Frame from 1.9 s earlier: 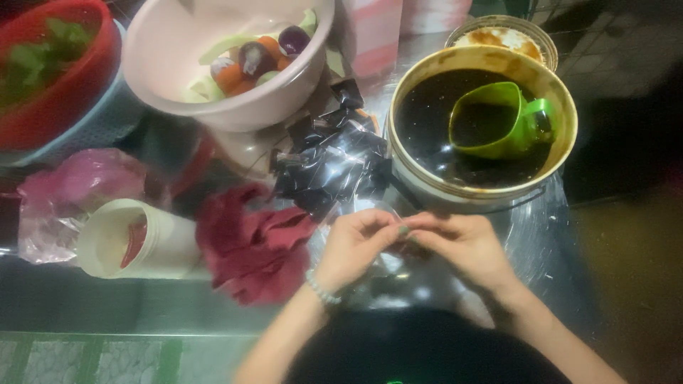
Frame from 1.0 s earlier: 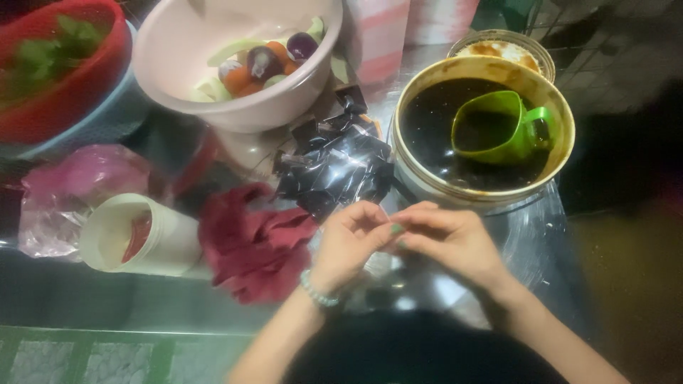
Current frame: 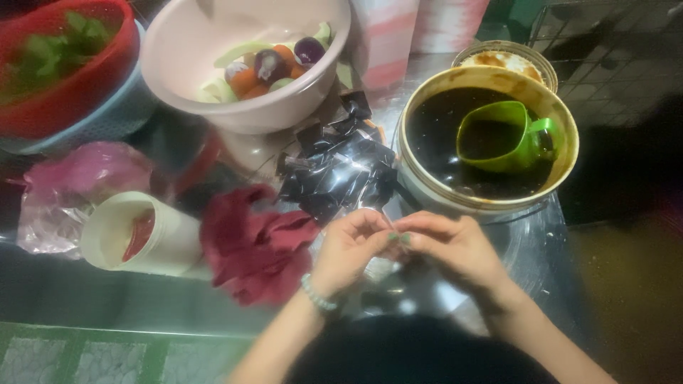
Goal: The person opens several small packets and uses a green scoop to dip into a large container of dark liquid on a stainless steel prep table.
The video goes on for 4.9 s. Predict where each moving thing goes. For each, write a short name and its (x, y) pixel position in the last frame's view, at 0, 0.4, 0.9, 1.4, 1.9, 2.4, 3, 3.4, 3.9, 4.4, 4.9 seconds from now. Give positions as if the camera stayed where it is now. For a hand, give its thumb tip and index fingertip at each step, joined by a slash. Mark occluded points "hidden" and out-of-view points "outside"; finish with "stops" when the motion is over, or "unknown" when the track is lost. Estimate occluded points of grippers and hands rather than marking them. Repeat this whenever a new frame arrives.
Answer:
green plastic scoop: (499, 137) (499, 137) (499, 137) (499, 137) (499, 137) (488, 135) (492, 117) (504, 102) (486, 98) (490, 89) (492, 136)
small clear plastic packet: (395, 242) (393, 245) (399, 243) (408, 238) (393, 202) (389, 183) (414, 169) (421, 166) (414, 168) (413, 173) (409, 175)
left hand: (388, 234)/(389, 231) (392, 238)/(395, 240) (397, 249)/(399, 253) (392, 262)/(408, 236) (389, 218)/(382, 207) (385, 201)/(377, 193) (410, 189)/(404, 179) (419, 182)/(409, 172) (413, 179)/(407, 169) (411, 181)/(403, 170) (407, 178)/(397, 169)
right hand: (410, 241)/(397, 229) (397, 240)/(390, 229) (402, 233)/(400, 219) (420, 236)/(408, 226) (537, 227)/(525, 199) (497, 114)/(510, 107) (527, 121)/(526, 119) (569, 107)/(563, 110) (538, 105)/(540, 107) (559, 91)/(564, 93) (524, 133)/(528, 133)

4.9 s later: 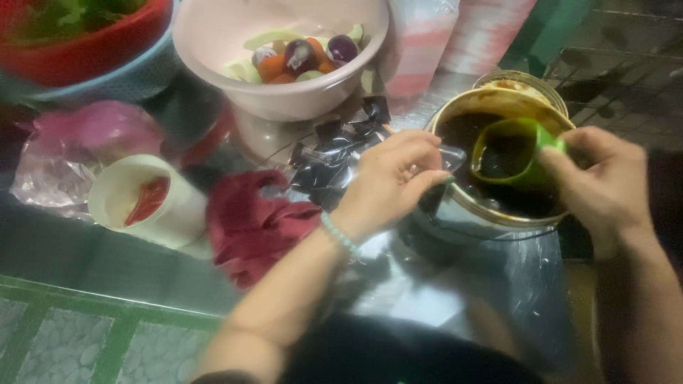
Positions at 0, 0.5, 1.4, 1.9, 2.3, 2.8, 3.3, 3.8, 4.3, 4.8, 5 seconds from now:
small clear plastic packet: (444, 173) (453, 192) (429, 238) (427, 239) (431, 238) (377, 156) hidden hidden hidden hidden hidden
dark red cloth: (261, 225) (261, 225) (261, 225) (261, 225) (261, 225) (261, 225) (261, 225) (255, 220) (279, 207) stops
left hand: (442, 176)/(433, 166) (450, 201)/(444, 190) (421, 226)/(421, 225) (420, 233)/(418, 231) (426, 226)/(420, 225) (348, 137)/(344, 125) (225, 176)/(212, 162) (278, 223)/(269, 210) (324, 208)/(322, 197) (453, 265)/(446, 243) (450, 256)/(446, 248)
right hand: (547, 153)/(550, 153) (456, 210)/(459, 187) (447, 248)/(460, 213) (437, 245)/(452, 209) (438, 242)/(456, 210) (452, 252)/(465, 219) (336, 282)/(311, 241) (287, 239)/(293, 228) (411, 258)/(399, 230) (473, 260)/(476, 246) (457, 258)/(461, 239)

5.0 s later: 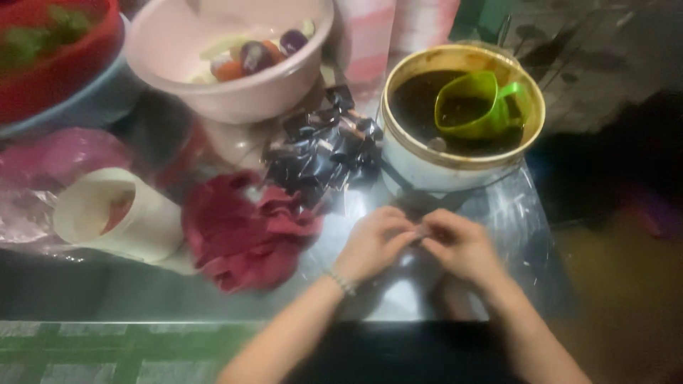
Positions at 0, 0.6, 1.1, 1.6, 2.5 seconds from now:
small clear plastic packet: (420, 235) (415, 227) (401, 226) (405, 229) (388, 208)
left hand: (412, 238)/(409, 232) (405, 218)/(401, 208) (395, 220)/(400, 217) (401, 221)/(405, 220) (382, 220)/(382, 206)
right hand: (424, 241)/(424, 222) (424, 226)/(427, 211) (412, 235)/(411, 215) (419, 235)/(413, 219) (407, 209)/(396, 193)

